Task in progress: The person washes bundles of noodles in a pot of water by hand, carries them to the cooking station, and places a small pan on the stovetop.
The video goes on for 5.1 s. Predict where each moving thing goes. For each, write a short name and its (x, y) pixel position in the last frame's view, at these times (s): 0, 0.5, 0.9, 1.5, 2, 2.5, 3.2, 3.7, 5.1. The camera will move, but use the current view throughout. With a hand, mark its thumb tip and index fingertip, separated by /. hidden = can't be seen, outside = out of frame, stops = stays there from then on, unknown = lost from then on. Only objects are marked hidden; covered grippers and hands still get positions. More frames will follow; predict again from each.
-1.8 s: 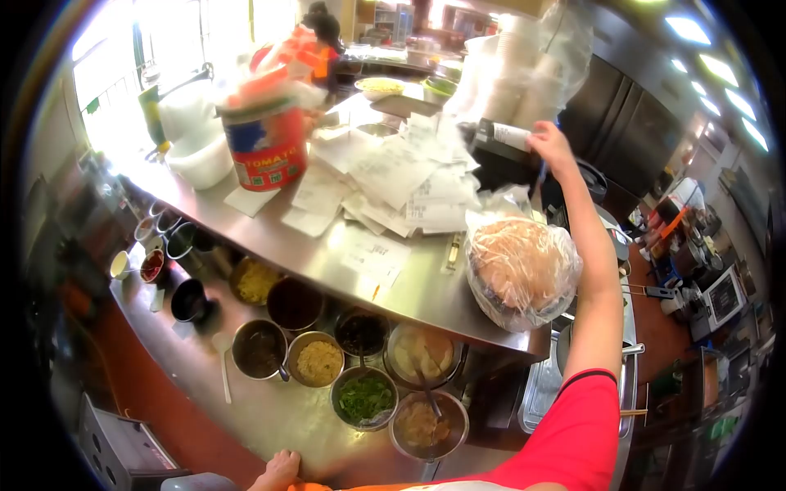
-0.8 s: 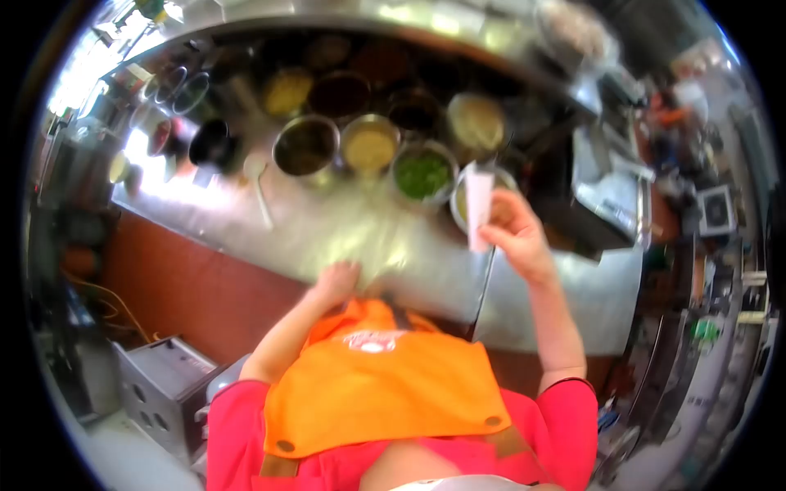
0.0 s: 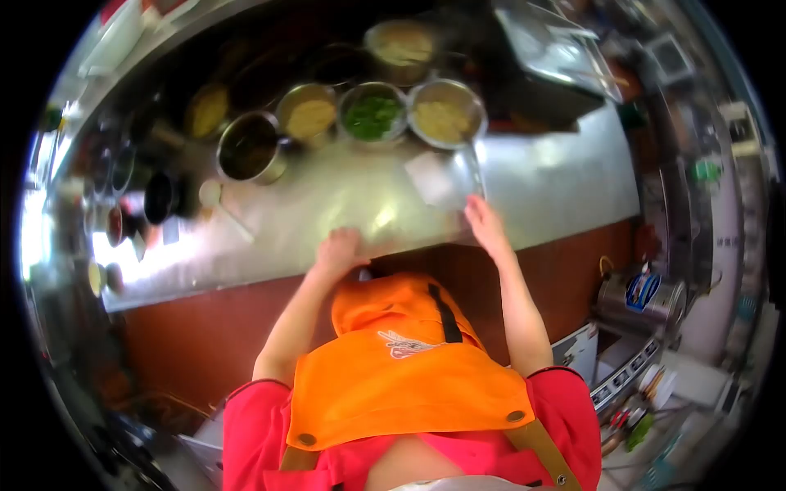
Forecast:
steel saucepan with red handle: hidden (536, 464) (536, 464) (541, 465) (596, 457) (606, 446) stops
pair of long black chopsticks: hidden (546, 472) (546, 472) (546, 472) (570, 488) (604, 459) (612, 450) stops
steel saucepan with wooden handle: hidden (634, 413) (634, 413) (634, 413) (634, 413) (634, 413) (634, 413) (635, 413) outside
left hand: (365, 260)/(354, 238) (521, 297)/(525, 288) (594, 358)/(596, 356) (535, 475)/(532, 473) (602, 453)/(604, 448) (618, 440)/(617, 437) (651, 409)/(648, 409) (655, 392)/(649, 390) outside
right hand: (468, 209)/(468, 200) (556, 381)/(554, 378) (548, 440)/(547, 437) (531, 483)/(527, 486) (570, 474)/(572, 473) (605, 449)/(605, 447) (616, 446)/(615, 444) (599, 449)/(595, 445) (485, 459)/(483, 456)

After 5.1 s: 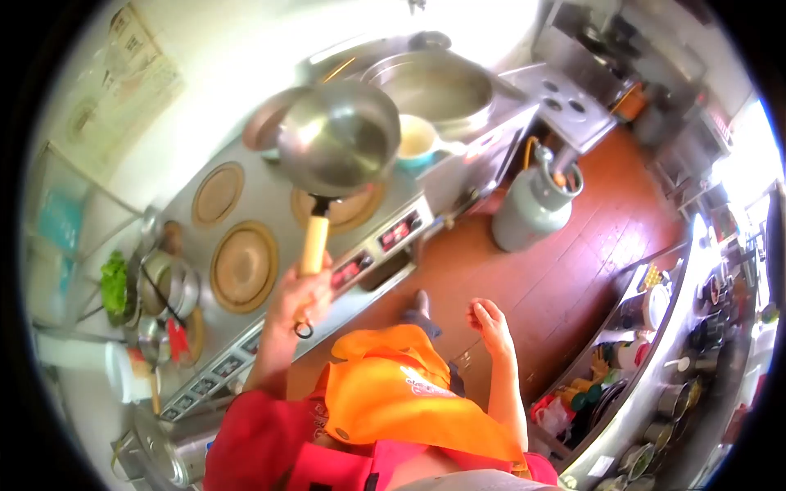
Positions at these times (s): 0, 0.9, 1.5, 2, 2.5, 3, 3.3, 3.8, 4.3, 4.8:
steel saucepan with wooden handle: (338, 141) (463, 96) (454, 97) stops
long steel ladle: (431, 43) (431, 43) (459, 39) (445, 89) (464, 77) (480, 52) (490, 54) (499, 50) (497, 53) (486, 62)
left hand: (320, 276)/(327, 261) (486, 120)/(479, 125) (495, 118)/(492, 122) (496, 112)/(493, 118) (497, 115)/(493, 119) (490, 105)/(488, 110) (490, 107)/(488, 110) (493, 110)/(490, 112) (496, 110)/(492, 113) (498, 115)/(491, 117)
right hand: (478, 305)/(471, 304) (500, 78)/(499, 69) (498, 68)/(494, 69) (477, 95)/(478, 95) (498, 85)/(494, 87) (531, 70)/(523, 71) (543, 77)/(534, 78) (552, 82)/(543, 82) (553, 92)/(543, 89) (533, 94)/(526, 92)

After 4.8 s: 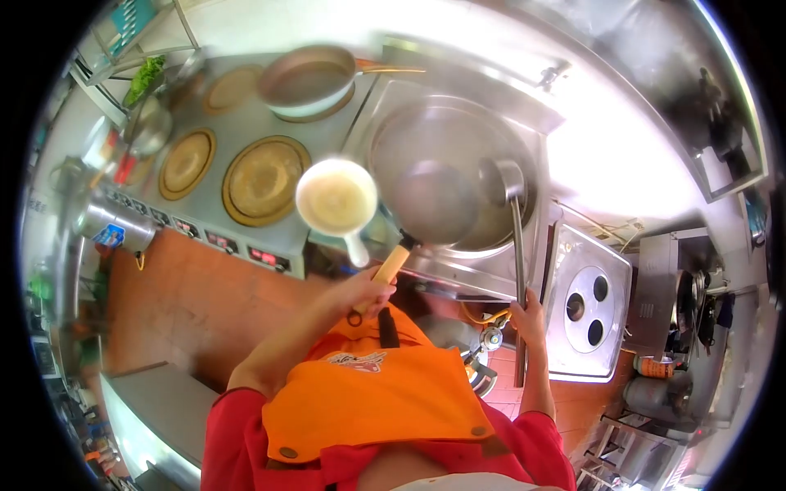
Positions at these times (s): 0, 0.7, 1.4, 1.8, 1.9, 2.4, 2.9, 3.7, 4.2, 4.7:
steel saucepan with wooden handle: (435, 204) (438, 196) (319, 135) (235, 165) (228, 173) (234, 171) stops
long steel ladle: (513, 215) (545, 168) (531, 147) (531, 147) (531, 147) (531, 147) (531, 147) (531, 147) (531, 147) hidden
left hand: (394, 290)/(393, 281) (401, 287)/(400, 277) (287, 258)/(290, 242) (205, 253)/(209, 246) (199, 248)/(203, 243) (206, 241)/(210, 237) (201, 239)/(219, 248) (225, 245)/(233, 259) (214, 371)/(221, 375) (206, 382)/(214, 383)
right hand: (515, 302)/(517, 289) (547, 219)/(539, 222) (537, 227)/(553, 217) (480, 294)/(488, 286) (413, 304)/(417, 299) (346, 245)/(347, 252) (353, 278)/(361, 262) (328, 332)/(326, 332) (323, 336)/(324, 338) (128, 332)/(130, 335)

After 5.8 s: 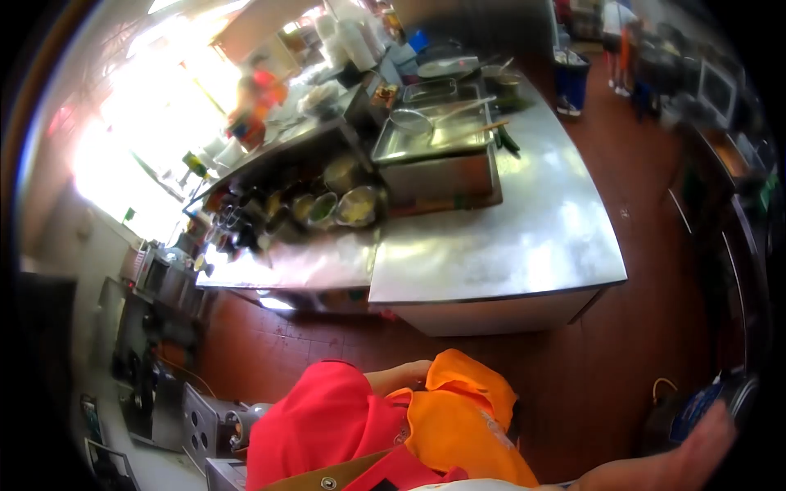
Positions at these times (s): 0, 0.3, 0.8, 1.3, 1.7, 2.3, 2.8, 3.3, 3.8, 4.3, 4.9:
left hand: (442, 376)/(442, 377) (433, 390)/(432, 392) (426, 375)/(423, 380) (470, 345)/(465, 349) (547, 338)/(541, 336) (644, 317)/(640, 316) (689, 331)/(686, 329) (701, 385)/(699, 386) (696, 384)/(692, 386) (693, 394)/(689, 396) (689, 392)/(683, 393)

